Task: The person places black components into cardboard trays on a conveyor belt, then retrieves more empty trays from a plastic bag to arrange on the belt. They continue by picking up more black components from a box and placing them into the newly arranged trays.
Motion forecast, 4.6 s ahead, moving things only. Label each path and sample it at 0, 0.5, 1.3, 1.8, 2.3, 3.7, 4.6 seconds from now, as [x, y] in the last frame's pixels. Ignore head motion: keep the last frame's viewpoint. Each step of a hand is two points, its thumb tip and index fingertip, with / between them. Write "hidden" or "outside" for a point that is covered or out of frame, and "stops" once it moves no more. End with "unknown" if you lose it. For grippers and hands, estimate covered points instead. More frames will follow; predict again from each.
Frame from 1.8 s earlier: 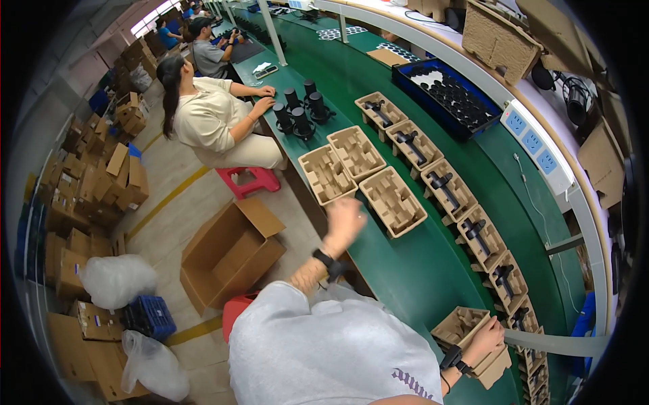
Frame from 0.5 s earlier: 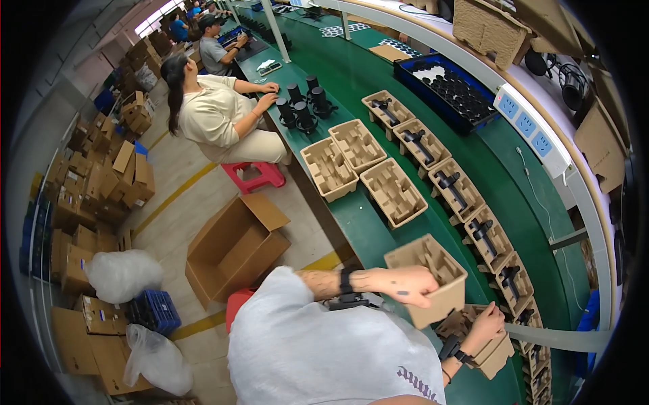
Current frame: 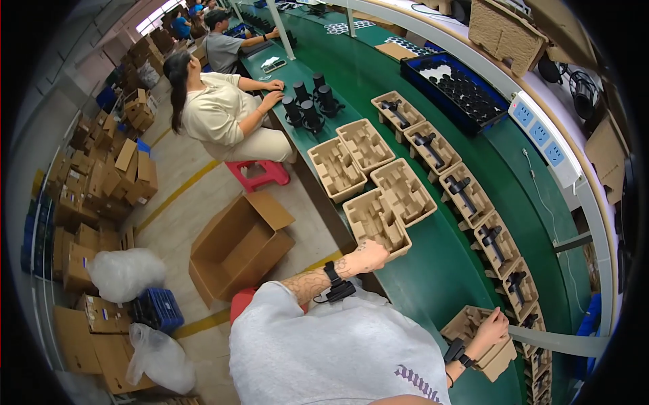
molded cardboard tray: [473, 333] [473, 333] [473, 333] [462, 288] [431, 236] stops
molded cardboard tray: hidden hidden hidden [474, 332] [474, 332] [469, 326] [402, 276]
left hand: [376, 264]/[372, 260] [376, 257]/[375, 254] [465, 307]/[460, 304] [461, 285]/[458, 287] [441, 263]/[439, 262] [469, 335]/[464, 334] [409, 312]/[407, 306]
right hand: [498, 309]/[499, 313] [503, 325]/[505, 326] [499, 318]/[503, 319] [499, 314]/[501, 315] [500, 318]/[507, 311] [482, 321]/[495, 314] [481, 323]/[494, 313]

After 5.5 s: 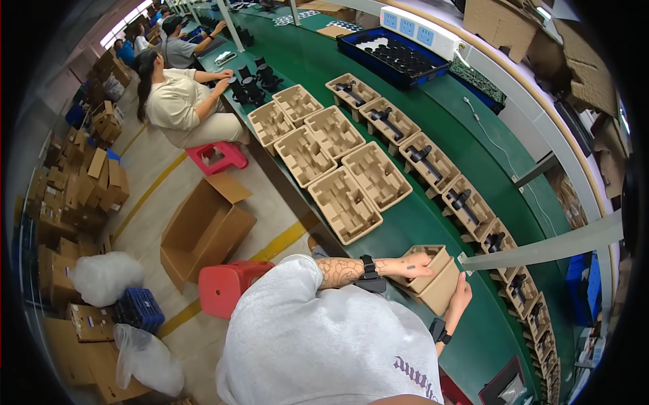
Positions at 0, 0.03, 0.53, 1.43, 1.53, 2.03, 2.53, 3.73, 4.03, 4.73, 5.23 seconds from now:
molded cardboard tray: [422, 270] [423, 271] [420, 276] [411, 249] [410, 246] [391, 257] [398, 259] stops
molded cardboard tray: [440, 291] [442, 291] [441, 304] [458, 295] [470, 282] [443, 246] [431, 229] stops
black cylindrical component with ring: [253, 92] [253, 92] [253, 92] [253, 92] [253, 92] [253, 92] [253, 92] [253, 92] [253, 92] [281, 112] [311, 111]
left hand: [435, 274]/[425, 277] [435, 275]/[424, 278] [427, 280]/[419, 283] [428, 268]/[419, 267] [425, 278]/[416, 274] [404, 299]/[397, 288] [341, 226]/[339, 215] [258, 131]/[256, 127] [260, 93]/[254, 79] [268, 115]/[277, 118] [301, 108]/[310, 97]
right hand: [463, 273]/[456, 281] [464, 275]/[455, 283] [483, 295]/[476, 299] [445, 322]/[483, 284] [449, 316]/[490, 292] [434, 283]/[461, 263] [444, 272]/[458, 246] [269, 152]/[271, 146] [278, 120]/[278, 118] [272, 108]/[287, 95] [309, 115]/[318, 108]

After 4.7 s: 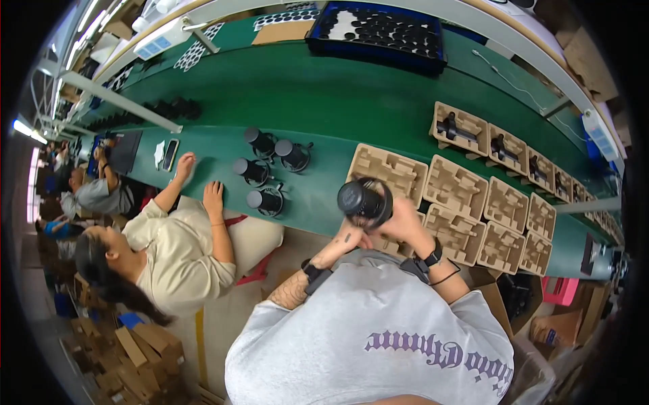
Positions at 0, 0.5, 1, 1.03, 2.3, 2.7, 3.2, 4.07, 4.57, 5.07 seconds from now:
black cylindrical component with ring: [365, 202] [387, 170] [367, 178] [367, 178] [373, 173] stops
black cylindrical component with ring: [292, 155] [292, 155] [292, 155] [292, 155] [363, 220] stops
black cylindrical component with ring: [251, 170] [251, 170] [251, 170] [251, 170] [268, 166] [324, 210] [441, 227] stops
black cylindrical component with ring: [265, 200] [265, 200] [265, 200] [265, 200] [257, 224] [281, 252] [259, 178] [293, 240] [265, 233] [344, 213]
black cylindrical component with ring: [260, 142] [260, 142] [260, 142] [260, 142] [260, 142] [260, 142] [260, 142] [339, 197] [442, 179] [445, 183]
left hand: [366, 224]/[371, 216] [382, 178]/[385, 158] [353, 187]/[353, 171] [343, 187]/[343, 172] [241, 173]/[248, 169] [314, 203]/[330, 207] [259, 143]/[249, 119] [341, 218]/[348, 236] [302, 209]/[317, 209] [347, 226]/[359, 229]
right hand: [375, 216]/[379, 185] [391, 178]/[390, 162] [341, 162]/[343, 140] [328, 161]/[331, 138] [366, 232]/[374, 207] [339, 230]/[344, 200] [445, 249]/[453, 224] [334, 227]/[334, 203] [454, 185]/[459, 167] [347, 239]/[356, 208]

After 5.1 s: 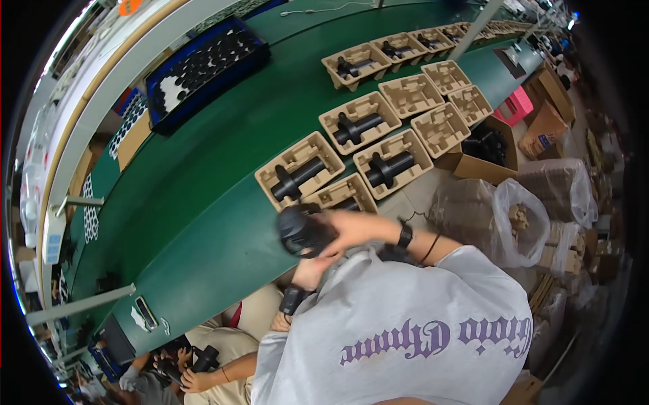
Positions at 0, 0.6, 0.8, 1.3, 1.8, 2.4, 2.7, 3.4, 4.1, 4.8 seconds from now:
black cylindrical component with ring: [306, 231] [439, 129] [425, 138] stops
black cylindrical component with ring: hidden hidden hidden hidden hidden [464, 153] [454, 158] [493, 169] [532, 161] [492, 76]
black cylindrical component with ring: hidden hidden hidden hidden hidden hidden hidden [456, 152] [493, 135] [444, 147]
black cylindrical component with ring: hidden hidden hidden hidden hidden hidden hidden hidden [494, 149] [471, 153]
left hand: [319, 237]/[330, 230] [384, 175]/[386, 171] [404, 151]/[400, 145] [414, 145]/[410, 126] [477, 129]/[480, 127] [458, 146]/[459, 138] [454, 149]/[457, 140] [452, 151]/[447, 145] [489, 137]/[483, 136] [453, 162]/[447, 160]
right hand: [330, 248]/[310, 219] [453, 136]/[452, 118] [439, 140]/[429, 125] [478, 144]/[476, 137] [489, 173]/[487, 173] [469, 157]/[468, 154] [459, 158]/[457, 155] [492, 170]/[493, 169] [536, 163]/[527, 163] [501, 87]/[482, 79]

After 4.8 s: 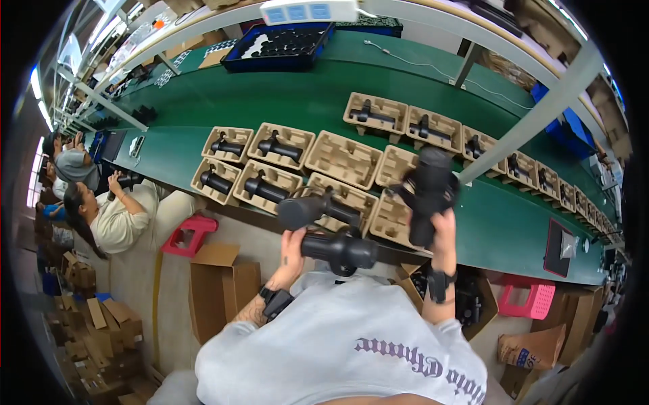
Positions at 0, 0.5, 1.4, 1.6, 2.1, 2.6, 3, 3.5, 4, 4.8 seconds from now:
molded cardboard tray: [399, 168] [399, 168] [399, 168] [399, 168] [399, 168] [399, 168] [399, 168] [399, 168] [399, 168] [409, 182]
black cylindrical component with ring: [428, 192] [335, 157] [334, 160] stops
black cylindrical component with ring: [304, 211] [231, 216] [365, 196] [366, 212] [404, 163] [398, 177] [397, 178] [397, 178] [397, 178] [403, 183]
black cylindrical component with ring: [340, 250] [264, 231] [299, 230] [299, 242] [282, 248] [283, 223] [375, 183] [397, 217] stops
left hand: [300, 230]/[303, 226] [233, 225]/[237, 217] [338, 213]/[350, 214] [334, 222]/[347, 230] [319, 221]/[326, 231] [316, 210]/[319, 213] [377, 213]/[384, 213] [378, 230]/[391, 224] [293, 156]/[294, 155] [264, 137]/[259, 140]
right hand: [429, 214]/[421, 191] [350, 171]/[342, 154] [363, 205]/[350, 174] [366, 218]/[348, 195] [406, 173]/[414, 153] [401, 182]/[405, 165] [368, 206]/[375, 187] [400, 230]/[404, 213] [390, 171]/[395, 165] [374, 175]/[386, 173]

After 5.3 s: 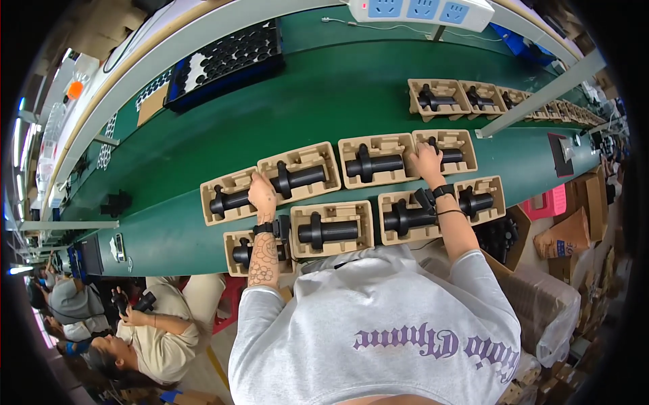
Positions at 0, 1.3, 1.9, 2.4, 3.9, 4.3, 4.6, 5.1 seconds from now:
molded cardboard tray: [230, 195] [200, 162] [199, 163] [196, 160] [200, 166] [201, 165] stops
molded cardboard tray: [299, 173] [260, 144] stops
molded cardboard tray: [378, 160] [319, 131] [319, 131] [322, 132] [321, 130] [324, 129] stops
molded cardboard tray: [445, 152] [385, 117] [384, 115] [388, 116] [386, 115] [389, 114] stops
black cylindrical component with ring: [229, 200] [200, 166] [197, 166] [194, 164] [199, 169] stops
black cylindrical component with ring: [296, 179] [257, 149] stops
black cylindrical component with ring: [373, 164] [314, 136] [315, 136] [318, 136] [317, 134] [320, 133] stops
black cylindrical component with ring: [442, 155] [387, 123] [386, 121] [389, 122] [387, 119] [389, 118] stops
left hand: [264, 171]/[260, 178] [233, 152]/[228, 155] [227, 148]/[228, 150] [236, 150]/[226, 151] [235, 168]/[216, 159] [235, 166]/[217, 157] [235, 164]/[220, 156] [239, 164]/[223, 159]
right hand: [412, 154]/[417, 150] [353, 125]/[361, 122] [354, 122]/[362, 121] [358, 124]/[365, 121] [356, 122]/[362, 118] [359, 123]/[365, 118] [361, 122]/[367, 118] [364, 117]/[370, 119]

